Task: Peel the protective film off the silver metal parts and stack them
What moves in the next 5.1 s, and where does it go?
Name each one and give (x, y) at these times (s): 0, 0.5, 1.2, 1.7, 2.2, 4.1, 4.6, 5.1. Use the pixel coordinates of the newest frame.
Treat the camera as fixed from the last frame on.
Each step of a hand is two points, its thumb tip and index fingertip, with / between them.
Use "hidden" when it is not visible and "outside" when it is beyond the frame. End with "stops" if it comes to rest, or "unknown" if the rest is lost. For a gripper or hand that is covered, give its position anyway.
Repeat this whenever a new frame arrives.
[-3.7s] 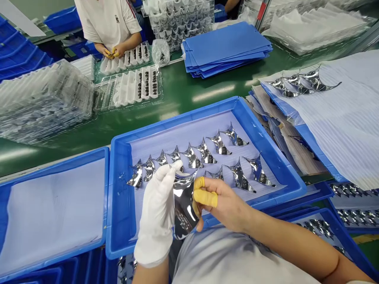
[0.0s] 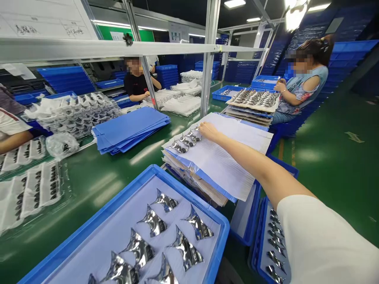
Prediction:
curved silver metal part: (198, 129) (193, 137) (178, 161) stops

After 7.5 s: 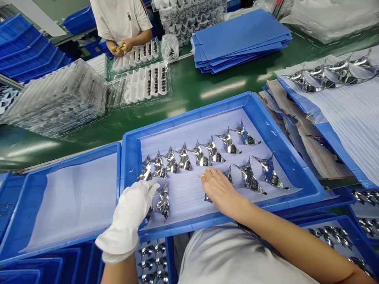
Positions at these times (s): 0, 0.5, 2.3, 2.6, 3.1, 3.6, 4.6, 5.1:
curved silver metal part: (208, 192) (199, 188) (199, 203) (198, 199) (201, 205) (199, 196) (199, 201) (201, 204)
left hand: (157, 186)/(157, 187) (195, 184)/(193, 164) (190, 168)/(190, 166) (183, 174)/(187, 161) (188, 179)/(192, 175) (184, 178)/(186, 163) (186, 183)/(189, 169) (186, 170)/(189, 167)
right hand: (213, 185)/(207, 186) (206, 191)/(199, 186) (202, 186)/(207, 194) (204, 194)/(210, 198) (200, 211)/(211, 210) (206, 203)/(210, 205) (204, 195)/(210, 199) (204, 189)/(209, 198)

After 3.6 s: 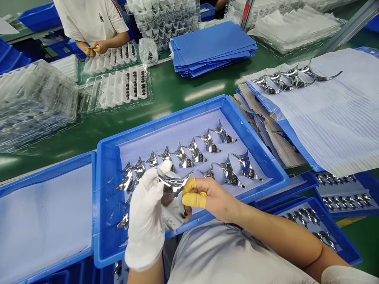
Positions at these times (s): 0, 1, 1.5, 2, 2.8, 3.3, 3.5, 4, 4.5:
curved silver metal part: (174, 197) (174, 201) (176, 205) (156, 205) (168, 211) stops
curved silver metal part: (208, 174) (208, 174) (208, 174) (209, 186) (190, 195) (180, 199) (181, 198) (183, 198) (184, 205)
left hand: (160, 181)/(163, 166) (163, 186)/(166, 171) (163, 173)/(167, 169) (156, 180)/(150, 185) (179, 184)/(178, 171) (164, 174)/(172, 177) (158, 170)/(171, 186) (184, 183)/(175, 160) (175, 168)/(172, 177)
right hand: (180, 202)/(187, 204) (180, 195)/(187, 199) (180, 189)/(187, 198) (204, 170)/(203, 170) (195, 184)/(183, 181) (190, 201)/(187, 209) (188, 194)/(194, 202) (187, 187)/(194, 195) (185, 186)/(189, 197)

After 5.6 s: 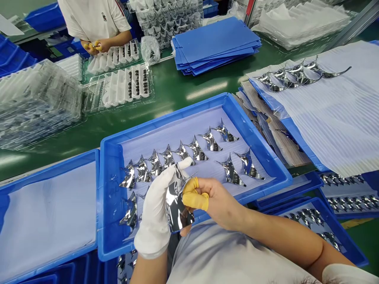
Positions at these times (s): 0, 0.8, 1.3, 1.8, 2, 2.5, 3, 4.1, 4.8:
curved silver metal part: (178, 203) (179, 195) (176, 191) (184, 201) (184, 193) (181, 197) (176, 192) stops
curved silver metal part: (232, 172) (232, 172) (232, 172) (232, 172) (232, 172) (230, 172) (206, 187) (189, 187) (192, 200)
right hand: (179, 201)/(186, 203) (187, 195)/(194, 202) (188, 198)/(188, 205) (187, 184)/(194, 198) (193, 183)/(191, 181) (230, 163)/(228, 165) (211, 180)/(203, 178) (197, 185)/(202, 192) (189, 183)/(190, 194)

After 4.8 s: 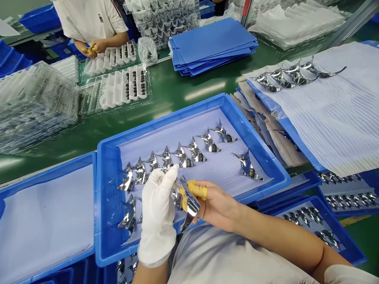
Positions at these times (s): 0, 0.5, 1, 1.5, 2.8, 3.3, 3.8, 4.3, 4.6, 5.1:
curved silver metal part: (189, 204) (181, 198) (184, 201) (186, 200) (198, 183) (194, 197) stops
curved silver metal part: (247, 166) (247, 166) (247, 166) (247, 166) (247, 166) (247, 166) (232, 158) (175, 184) (176, 197) (179, 186)
left hand: (177, 167)/(174, 179) (175, 182)/(177, 163) unknown
right hand: (187, 186)/(188, 196) (187, 189)/(194, 196) (182, 204)/(189, 205) (190, 197)/(195, 204) (203, 187)/(205, 193) (206, 171)/(208, 170) (237, 153)/(232, 154) (195, 195)/(186, 189) (188, 208)/(180, 207) (192, 189)/(194, 190)

